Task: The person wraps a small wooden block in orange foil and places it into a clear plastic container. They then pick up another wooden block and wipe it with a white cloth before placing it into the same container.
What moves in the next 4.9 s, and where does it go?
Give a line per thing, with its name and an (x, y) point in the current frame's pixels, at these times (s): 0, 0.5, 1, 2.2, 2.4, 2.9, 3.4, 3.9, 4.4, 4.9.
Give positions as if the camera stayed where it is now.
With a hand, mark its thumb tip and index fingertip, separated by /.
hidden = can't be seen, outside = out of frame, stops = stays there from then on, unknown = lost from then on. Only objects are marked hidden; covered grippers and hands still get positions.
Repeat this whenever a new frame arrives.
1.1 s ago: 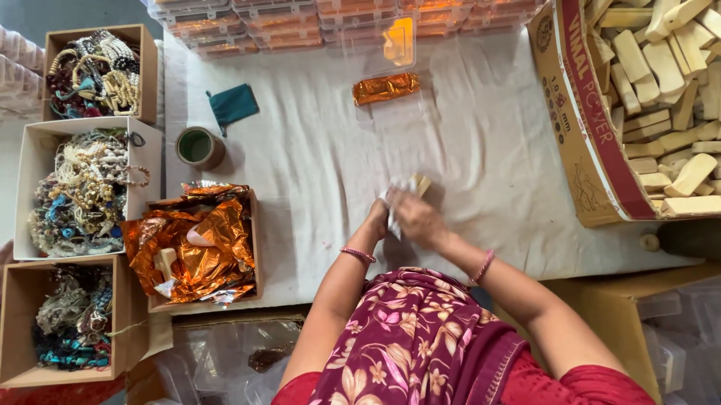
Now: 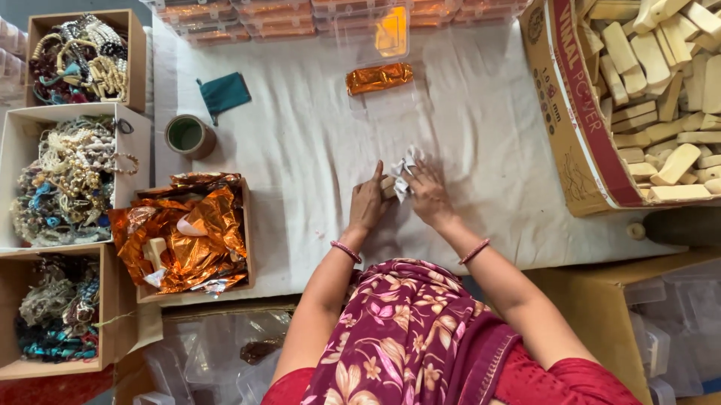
pair of small pale wooden blocks: (393, 185) (409, 179) (392, 185) (410, 178) (411, 177) (401, 193) (407, 184) (411, 179) (396, 188) (403, 179)
white wiping cloth: (407, 170) (394, 184) (404, 184) (438, 170) (397, 195) (409, 173) (425, 167) (396, 187) (411, 174) (410, 185)
left hand: (392, 200)/(378, 162) (381, 197)/(375, 166) (393, 204)/(376, 165) (412, 193)/(413, 170) (398, 177)/(408, 176) (394, 179)/(406, 182) (408, 198)/(393, 169) (388, 205)/(376, 170) stops
right hand: (407, 192)/(399, 174) (394, 198)/(393, 188) (409, 201)/(399, 188) (450, 176)/(445, 156) (417, 194)/(407, 179) (415, 188)/(401, 170) (430, 185)/(419, 160) (402, 201)/(395, 195) (415, 186)/(409, 175) (409, 200)/(400, 187)

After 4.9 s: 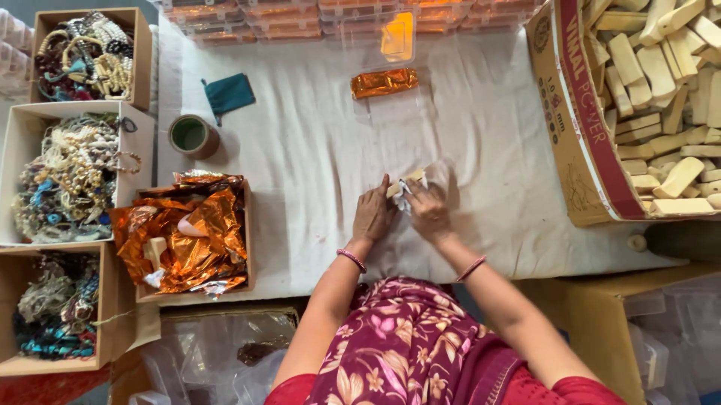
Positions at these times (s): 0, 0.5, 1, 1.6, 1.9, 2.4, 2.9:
white wiping cloth: (412, 189) (412, 186) (418, 181) (422, 178) (450, 182) (402, 185) (410, 160)
left hand: (393, 206)/(384, 174) (387, 203)/(384, 174) (393, 208)/(382, 175) (389, 206)/(385, 172) (405, 210)/(390, 178) (402, 175)/(414, 174) (397, 173)/(406, 176)
right hand: (411, 204)/(403, 191) (410, 205)/(400, 189) (416, 198)/(406, 187) (402, 204)/(398, 181) (424, 204)/(434, 177) (404, 208)/(398, 183) (398, 189)/(401, 165)

